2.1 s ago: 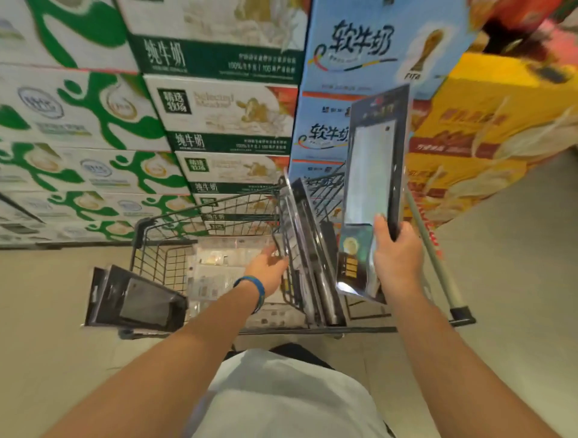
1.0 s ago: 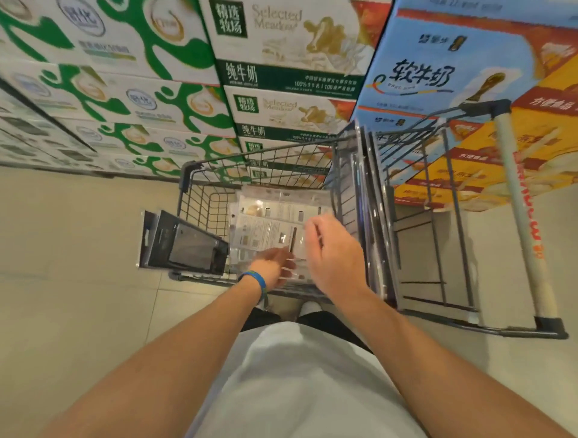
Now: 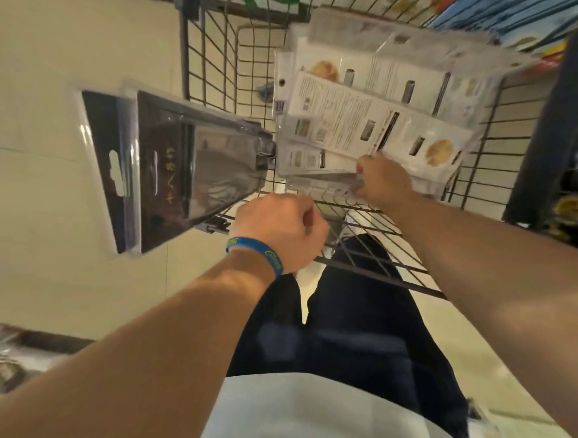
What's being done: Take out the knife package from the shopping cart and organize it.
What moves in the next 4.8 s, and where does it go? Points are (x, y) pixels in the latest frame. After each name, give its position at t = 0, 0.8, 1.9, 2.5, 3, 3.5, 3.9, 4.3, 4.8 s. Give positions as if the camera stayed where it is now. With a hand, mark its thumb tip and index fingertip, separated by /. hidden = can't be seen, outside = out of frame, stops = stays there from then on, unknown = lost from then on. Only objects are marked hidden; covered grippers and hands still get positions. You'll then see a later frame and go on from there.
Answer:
black cleaver package with large gold characters: (379, 128) (369, 136) (420, 96) hidden hidden hidden hidden hidden hidden
right hand: (355, 187)/(360, 174) (343, 164)/(366, 113) (416, 155)/(396, 128) unknown

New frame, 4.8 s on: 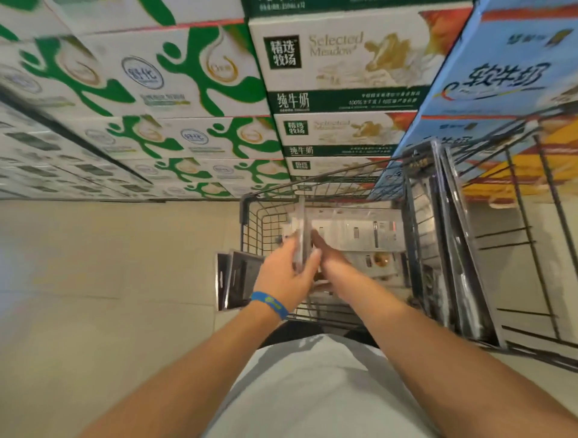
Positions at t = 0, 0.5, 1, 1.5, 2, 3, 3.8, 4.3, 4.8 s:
black cleaver package with large gold characters: (303, 237) (269, 259) (266, 287) (251, 287) (235, 289) (248, 286) (256, 289) stops
black cleaver package with steel handle: (348, 235) (348, 235) (348, 235) (348, 235) (339, 245) (307, 221) (568, 207) (549, 214) (478, 242)
left hand: (312, 255)/(308, 257) (274, 285)/(272, 278) (260, 270)/(252, 246) (295, 286)/(294, 268) (286, 277)/(276, 266) (277, 301)/(274, 295) (295, 305)/(288, 307) (305, 312)/(295, 314) (314, 328)/(298, 310)
right hand: (308, 230)/(296, 256) (280, 265)/(275, 277) (252, 309)/(251, 306) (349, 295)/(348, 298) (339, 265)/(342, 244) (335, 239)/(329, 242) outside outside/(573, 184) (491, 241)/(487, 238)

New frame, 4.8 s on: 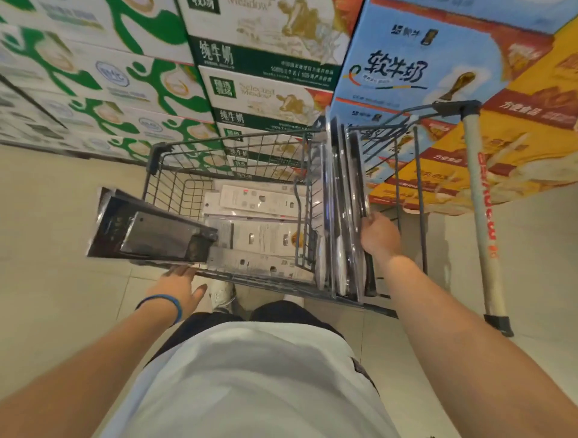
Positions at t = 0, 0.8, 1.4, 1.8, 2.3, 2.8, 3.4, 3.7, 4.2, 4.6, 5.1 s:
black cleaver package with large gold characters: (155, 237) (155, 237) (155, 237) (169, 258) (153, 214) (141, 223) (149, 230) (153, 234) stops
black cleaver package with steel handle: (257, 238) (257, 238) (268, 236) (265, 239) (250, 226) (235, 228) (203, 207) (221, 176) (444, 105) (500, 152) (376, 207)
left hand: (204, 282)/(194, 266) (221, 263)/(211, 273) (224, 257)/(217, 268) (233, 253)/(230, 259) (188, 225)/(188, 212) (198, 218)/(190, 224) (179, 185)/(183, 192) (192, 185)/(207, 183) (285, 207)/(285, 209) (306, 242)/(308, 239) (309, 237)/(294, 252)
right hand: (370, 213)/(371, 213) (239, 247)/(248, 239) (237, 243)/(251, 220) (242, 237)/(255, 229) (254, 239)/(253, 223) (244, 250)/(243, 229) (253, 190)/(251, 187) (228, 178)/(233, 173) (425, 169)/(430, 166) (485, 199)/(488, 197) (385, 222)/(400, 219)

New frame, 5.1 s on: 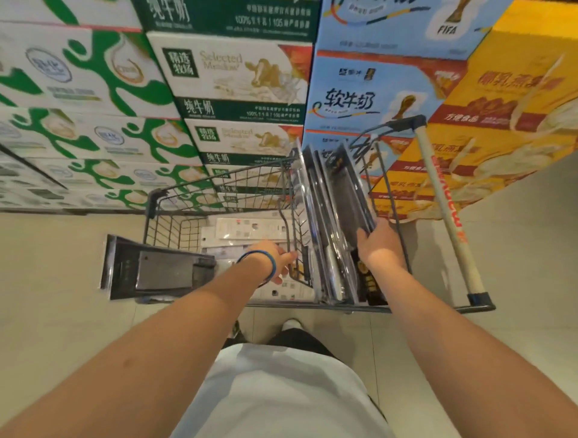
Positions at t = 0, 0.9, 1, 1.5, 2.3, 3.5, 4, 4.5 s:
black cleaver package with large gold characters: (163, 271) (163, 271) (163, 271) (163, 271) (143, 272) stops
black cleaver package with steel handle: (354, 217) (358, 236) stops
black cleaver package with steel handle: (265, 272) (265, 272) (265, 272) (273, 274) (279, 273) (215, 239) (216, 230) (217, 219)
left hand: (297, 251)/(286, 267) (212, 285)/(197, 302) (217, 287)/(199, 309) (212, 293)/(190, 303) (200, 262)/(196, 249) (135, 203)/(171, 219) unknown
right hand: (363, 228)/(377, 224) (229, 275)/(229, 283) (236, 281)/(240, 290) (244, 270)/(249, 258) (241, 264)/(252, 260) (190, 243)/(183, 233) unknown

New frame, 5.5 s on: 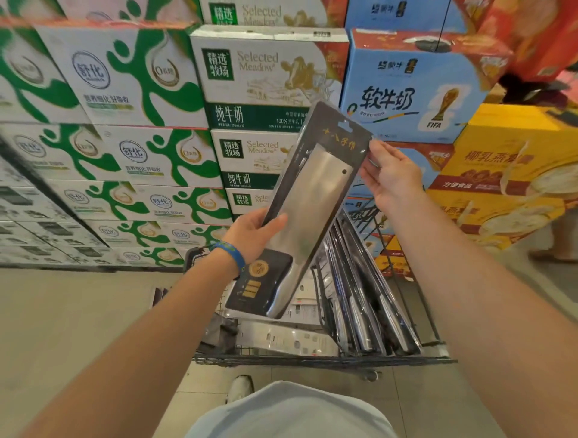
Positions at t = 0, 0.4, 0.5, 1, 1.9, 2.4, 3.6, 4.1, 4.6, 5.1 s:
black cleaver package with large gold characters: (212, 330) (212, 330) (212, 330) (212, 330) (212, 330) (212, 330) (182, 298) (183, 323) (180, 315) (189, 314)
black cleaver package with steel handle: (303, 212) (328, 230) (338, 232) (367, 254) (370, 227) (413, 250) (379, 277) stops
left hand: (284, 214)/(279, 229) (307, 215)/(316, 224) (317, 216)/(325, 225) (339, 230)/(339, 259) (343, 220)/(355, 228) (335, 299)/(335, 294) (232, 308)/(235, 316) (240, 336)/(239, 331) (237, 332)/(235, 327) (258, 318)/(257, 325)
right hand: (370, 143)/(371, 143) (406, 155)/(390, 161) (423, 161)/(403, 164) (455, 167)/(453, 173) (388, 255)/(388, 248) (423, 257)/(431, 261) (261, 334)/(267, 337) (270, 325)/(277, 323) (274, 318)/(277, 323) (281, 308)/(276, 308)

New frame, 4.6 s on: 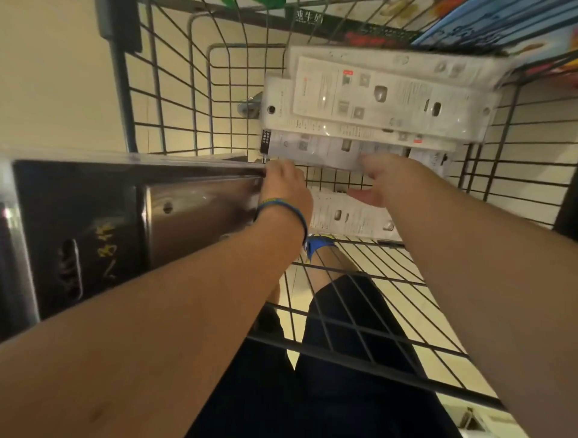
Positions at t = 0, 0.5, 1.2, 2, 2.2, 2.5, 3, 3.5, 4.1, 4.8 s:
black cleaver package with large gold characters: (154, 221) (181, 243) stops
yellow cleaver package: (352, 152) (370, 149) hidden hidden hidden hidden hidden hidden hidden hidden
left hand: (293, 197)/(286, 181) (343, 181)/(335, 188) (410, 159)/(349, 111) unknown
right hand: (359, 163)/(358, 168) (386, 156)/(377, 155) (414, 176)/(397, 206) unknown

